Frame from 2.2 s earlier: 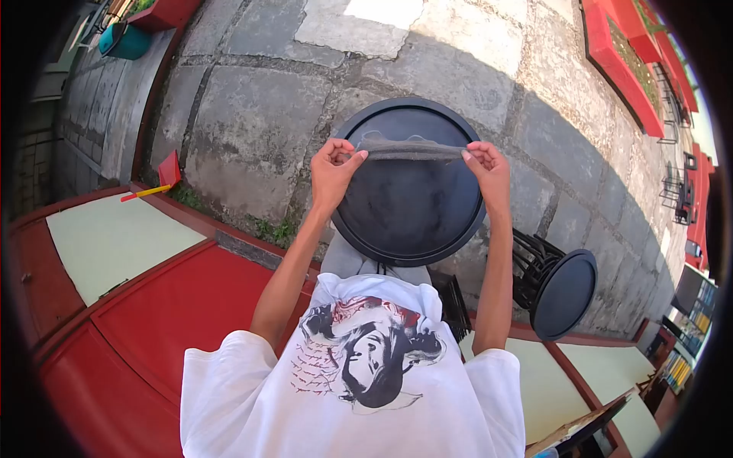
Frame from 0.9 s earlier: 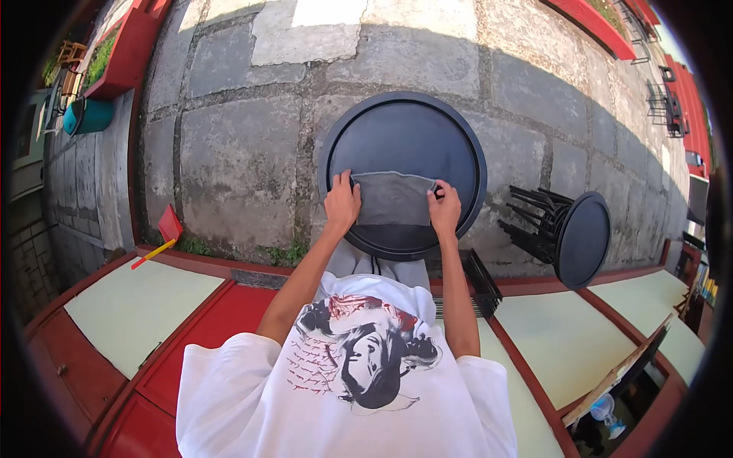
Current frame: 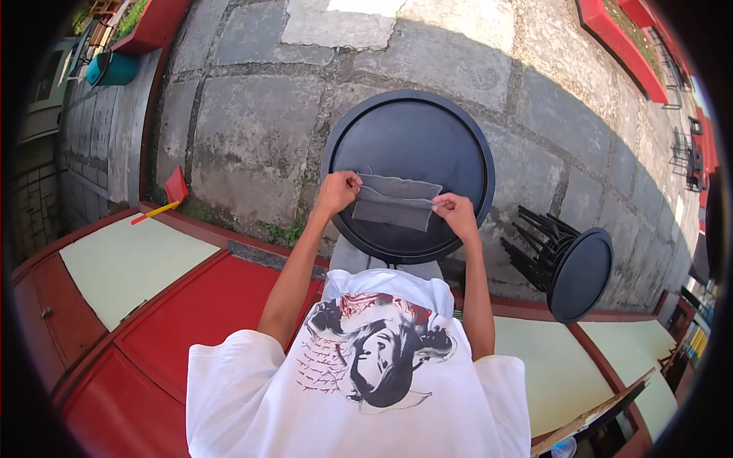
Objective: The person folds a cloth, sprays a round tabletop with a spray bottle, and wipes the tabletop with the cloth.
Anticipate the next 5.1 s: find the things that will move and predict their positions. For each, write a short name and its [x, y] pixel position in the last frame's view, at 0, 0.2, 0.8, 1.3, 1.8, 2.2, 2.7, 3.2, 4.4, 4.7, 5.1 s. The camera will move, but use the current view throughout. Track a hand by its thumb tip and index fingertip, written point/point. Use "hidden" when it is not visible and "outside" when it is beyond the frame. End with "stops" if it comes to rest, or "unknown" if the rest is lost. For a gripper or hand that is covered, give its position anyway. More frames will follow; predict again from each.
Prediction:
gray cloth: [395, 202] [395, 201] [394, 201] [398, 197] [403, 194] [413, 165] [399, 196] [412, 165] [411, 188] stops
left hand: [356, 189]/[358, 183] [359, 181]/[357, 174] [366, 176]/[363, 171] [367, 179]/[365, 166] [363, 179]/[361, 175] [358, 160]/[356, 156] [357, 200]/[357, 194] [361, 177]/[360, 171] [369, 170]/[361, 164] [376, 174]/[364, 159] [373, 181]/[362, 165]
right hand: [434, 209]/[434, 202] [437, 195]/[439, 186] [435, 192]/[438, 187] [438, 195]/[439, 188] [446, 208]/[451, 203] [465, 189]/[469, 184] [438, 226]/[440, 221] [452, 201]/[456, 194] [453, 189]/[462, 186] [448, 190]/[458, 183] [448, 195]/[461, 186]

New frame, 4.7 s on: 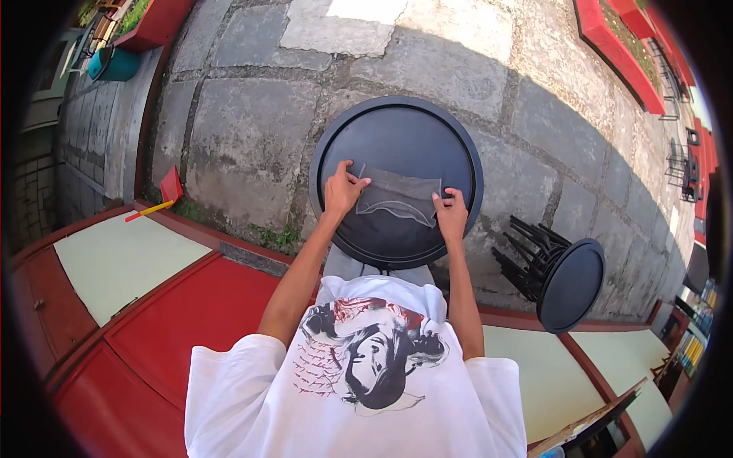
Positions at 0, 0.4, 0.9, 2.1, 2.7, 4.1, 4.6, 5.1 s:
gray cloth: [399, 195] [401, 193] [401, 194] [402, 199] [393, 199] [376, 201] stops
left hand: [365, 181]/[353, 166] [362, 188]/[351, 172] [371, 219]/[374, 207] [367, 236]/[372, 212] outside [369, 222]/[361, 215] [366, 216]/[357, 207] [360, 214]/[352, 207]
right hand: [435, 199]/[446, 192] [436, 204]/[449, 195] [421, 234]/[420, 219] [429, 210]/[440, 203] [425, 207]/[438, 192] [379, 186]/[379, 181] [374, 176]/[374, 172] [379, 176]/[380, 161]

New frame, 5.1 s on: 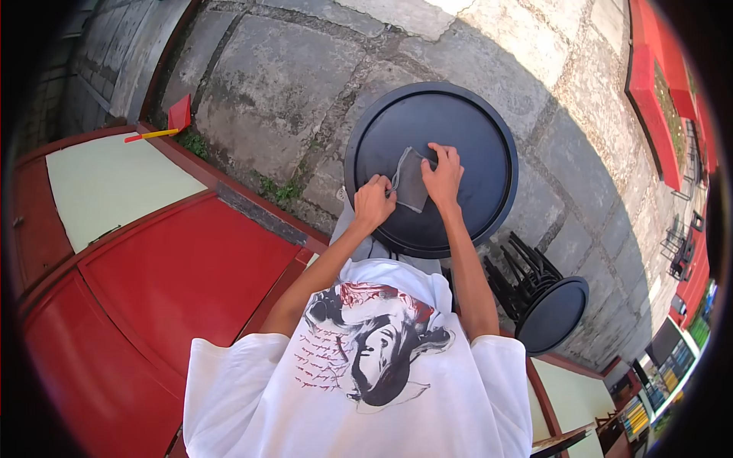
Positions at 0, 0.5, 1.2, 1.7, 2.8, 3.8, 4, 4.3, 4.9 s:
gray cloth: [411, 180] [411, 179] [415, 177] [415, 175] [418, 172] [417, 149] [489, 133] [457, 111] [389, 125]
left hand: [393, 192]/[386, 183] [392, 188]/[390, 185] [389, 199]/[394, 188] [403, 201]/[410, 180] [407, 172]/[402, 162] [382, 118]/[376, 94] [385, 115]/[378, 92] [385, 116]/[380, 94] [373, 106]/[378, 100]
right hand: [425, 160]/[430, 146] [411, 213]/[412, 198] [428, 206]/[422, 194] [430, 194]/[428, 185] [428, 179]/[433, 170] [419, 178]/[416, 153] [473, 141]/[489, 127] [433, 119]/[453, 108] [370, 147]/[379, 126]

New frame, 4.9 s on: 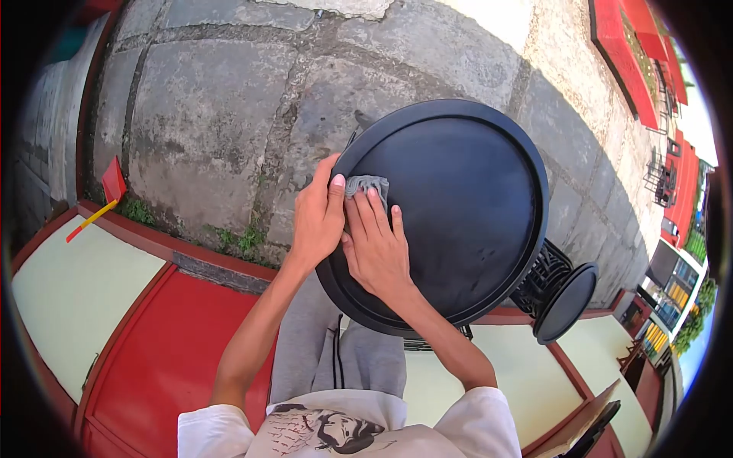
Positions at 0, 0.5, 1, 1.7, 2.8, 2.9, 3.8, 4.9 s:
gray cloth: [366, 191] [506, 155] [370, 237] [494, 210] [492, 272] [489, 272] [297, 300] [325, 278]
clear spray bottle with blue and white nozzle: outside outside outside outside outside outside [453, 354] [429, 375]
left hand: [336, 175]/[339, 155] [348, 176]/[351, 157] [354, 186]/[357, 165] [357, 190]/[351, 164] [490, 269]/[499, 243] [488, 271]/[492, 250] [281, 302]/[279, 302] [310, 275]/[307, 275]
right hand: [346, 237]/[351, 198] [478, 162]/[504, 144] [355, 278]/[355, 248] [458, 223]/[491, 199] outside outside [465, 388]/[467, 381] [429, 396]/[432, 392]

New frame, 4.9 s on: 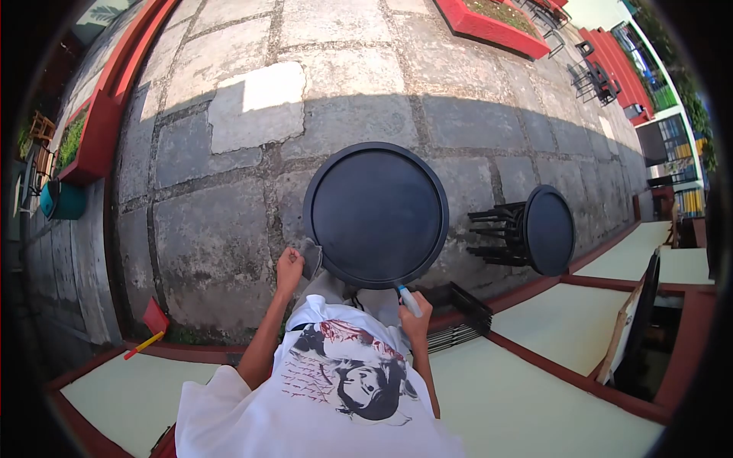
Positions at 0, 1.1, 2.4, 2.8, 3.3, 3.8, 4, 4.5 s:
gray cloth: [308, 256] [305, 256] [270, 265] [286, 260] [287, 260] [292, 263] [294, 264] [297, 271]
clear spray bottle with blue and white nozzle: [410, 306] [412, 280] [403, 293] [428, 301] [438, 298] [410, 297] [414, 293] [491, 299]
left hand: [300, 257]/[298, 257] [296, 257]/[294, 256] [262, 264]/[261, 265] [276, 259]/[275, 258] [277, 260]/[277, 260] [283, 263]/[282, 263] stops
right hand: [405, 306]/[403, 302] [406, 277]/[407, 273] [391, 289]/[391, 287] [415, 294]/[416, 291] [435, 285]/[437, 282] [404, 288]/[401, 283] [408, 285]/[406, 280] [500, 289]/[511, 278]

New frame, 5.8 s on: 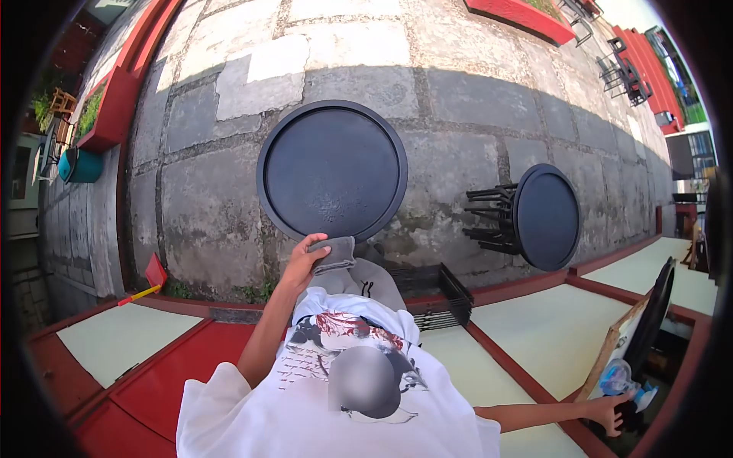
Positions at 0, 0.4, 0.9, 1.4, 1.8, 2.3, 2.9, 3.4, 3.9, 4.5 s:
gray cloth: [333, 254] [355, 260] [328, 229] [325, 220] [302, 227] [280, 188] [276, 145] [315, 125] [375, 147] [364, 166]
left hand: [329, 250]/[326, 237] [355, 260]/[354, 243] [321, 233]/[317, 219] [259, 200]/[255, 191] [263, 201]/[261, 198] [265, 203]/[268, 195] stops
right hand: [635, 387]/[636, 399] [370, 264]/[370, 244] [336, 227]/[337, 215] [329, 225]/[326, 224] [308, 227]/[305, 228] [272, 194]/[272, 192] [277, 144]/[279, 143] [324, 118]/[323, 116] [386, 148]/[383, 148] [368, 162]/[371, 147]

